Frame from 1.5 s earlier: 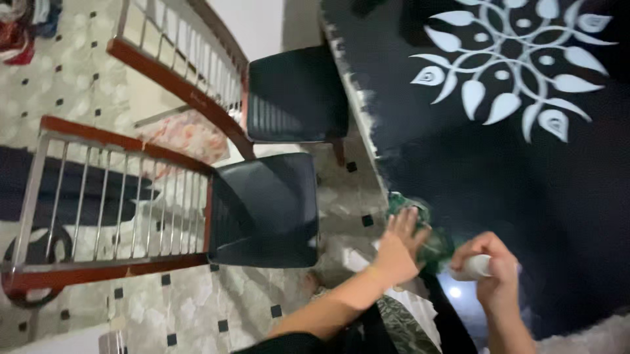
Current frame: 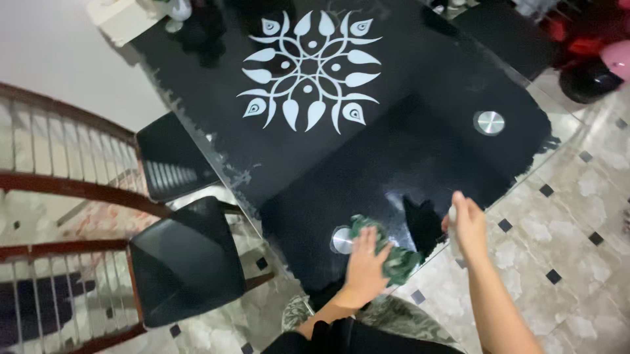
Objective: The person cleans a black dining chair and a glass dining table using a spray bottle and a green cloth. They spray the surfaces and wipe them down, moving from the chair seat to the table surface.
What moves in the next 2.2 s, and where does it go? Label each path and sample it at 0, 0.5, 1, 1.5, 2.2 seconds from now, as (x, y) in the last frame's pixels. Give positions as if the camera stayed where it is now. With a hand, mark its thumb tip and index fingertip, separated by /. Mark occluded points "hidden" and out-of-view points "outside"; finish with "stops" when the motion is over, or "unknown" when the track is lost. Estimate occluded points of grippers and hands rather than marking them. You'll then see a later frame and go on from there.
green cloth: (386, 254) (304, 214) (349, 220) (394, 98) (370, 70)
small white spray bottle: (454, 231) (397, 184) (413, 171) (462, 108) (438, 71)
left hand: (388, 278)/(391, 244) (323, 226)/(300, 210) (365, 240)/(350, 209) (394, 103)/(375, 88) (377, 68)/(349, 61)
right hand: (457, 195)/(449, 212) (392, 154)/(392, 173) (403, 136)/(404, 157) (457, 69)/(452, 92) (445, 24)/(434, 51)

